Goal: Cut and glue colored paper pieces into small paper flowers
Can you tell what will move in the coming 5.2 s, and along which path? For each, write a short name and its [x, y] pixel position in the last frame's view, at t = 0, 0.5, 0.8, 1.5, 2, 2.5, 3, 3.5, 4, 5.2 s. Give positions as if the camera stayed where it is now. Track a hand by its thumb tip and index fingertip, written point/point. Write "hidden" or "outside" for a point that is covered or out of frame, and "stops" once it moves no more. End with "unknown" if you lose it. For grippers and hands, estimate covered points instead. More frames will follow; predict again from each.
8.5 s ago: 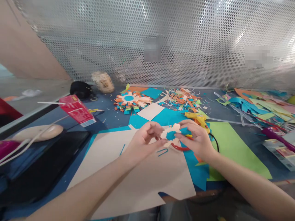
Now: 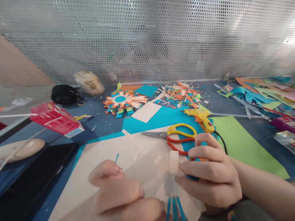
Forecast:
small peach paper flower with jagged blue center: [172, 181] [171, 172] [167, 148] [161, 150] [161, 156] [162, 157] [161, 160] [166, 142] [171, 150] [168, 143]
thin blue paper strip loop: [171, 208] [168, 196] [162, 130] [154, 135] [151, 141] [152, 142] [149, 146] [156, 152] [164, 172] [166, 162]
right hand: [189, 182]/[179, 184] [185, 166]/[176, 168] [171, 147]/[172, 142] [167, 151]/[169, 147] [166, 154]/[167, 153] [167, 155]/[169, 154] [168, 158]/[170, 158] [180, 148]/[174, 152] [184, 149]/[181, 151] [173, 152]/[171, 141]

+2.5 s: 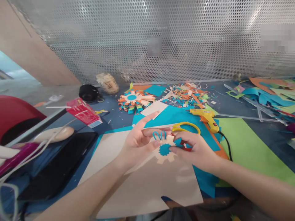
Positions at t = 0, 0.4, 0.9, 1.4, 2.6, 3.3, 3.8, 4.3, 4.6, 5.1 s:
small peach paper flower with jagged blue center: [165, 149] [164, 152] [169, 136] [173, 143] [170, 137] [171, 137] [171, 138] [170, 137] [170, 137] [173, 140]
thin blue paper strip loop: [157, 136] [154, 139] [159, 143] [165, 161] [167, 153] [168, 154] [168, 154] [167, 153] [169, 149] [173, 154]
left hand: [164, 140]/[158, 111] [162, 139]/[155, 120] [149, 128]/[157, 121] [166, 143]/[163, 129] [165, 143]/[158, 135] [165, 145]/[159, 136] [166, 145]/[159, 136] [164, 144]/[156, 135] [166, 144]/[155, 132] [167, 147]/[159, 134]
right hand: [169, 149]/[172, 148] [171, 151]/[172, 151] [181, 143]/[176, 145] [184, 143]/[181, 143] [175, 146]/[173, 136] [174, 145]/[173, 137] [175, 146]/[174, 138] [176, 149]/[173, 136] [175, 150]/[175, 129] [175, 151]/[175, 131]

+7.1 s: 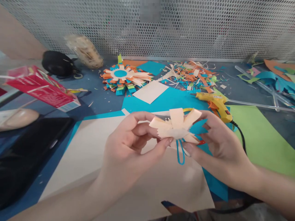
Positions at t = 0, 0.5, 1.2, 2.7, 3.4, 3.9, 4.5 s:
small peach paper flower with jagged blue center: [176, 129] [177, 130] [177, 130] [179, 132] stops
left hand: [169, 138]/[158, 123] [170, 139]/[159, 122] [170, 138]/[158, 123] [169, 141]/[158, 125] [170, 142]/[160, 127] stops

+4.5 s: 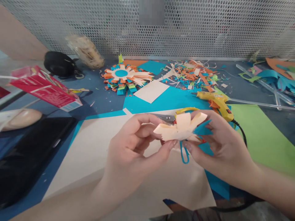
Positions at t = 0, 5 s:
small peach paper flower with jagged blue center: [181, 131] [181, 146]
thin blue paper strip loop: [184, 153] [178, 148]
left hand: [173, 140]/[163, 126] [168, 145]/[172, 136]
right hand: [185, 144]/[186, 127] [195, 148]/[190, 142]

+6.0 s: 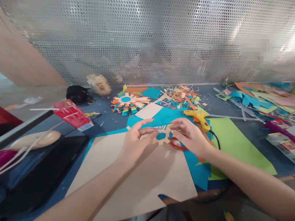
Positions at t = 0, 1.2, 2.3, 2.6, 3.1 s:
small peach paper flower with jagged blue center: [161, 136] [140, 142] stops
thin blue paper strip loop: [160, 128] hidden [147, 132] stops
left hand: [158, 130]/[153, 121] [169, 147]/[167, 131] [166, 156]/[163, 129] [168, 160]/[167, 129] [166, 164]/[169, 157]
right hand: [172, 132]/[171, 125] [171, 145]/[180, 150] [171, 153]/[175, 156] [170, 158]/[174, 159] [171, 163]/[174, 164]

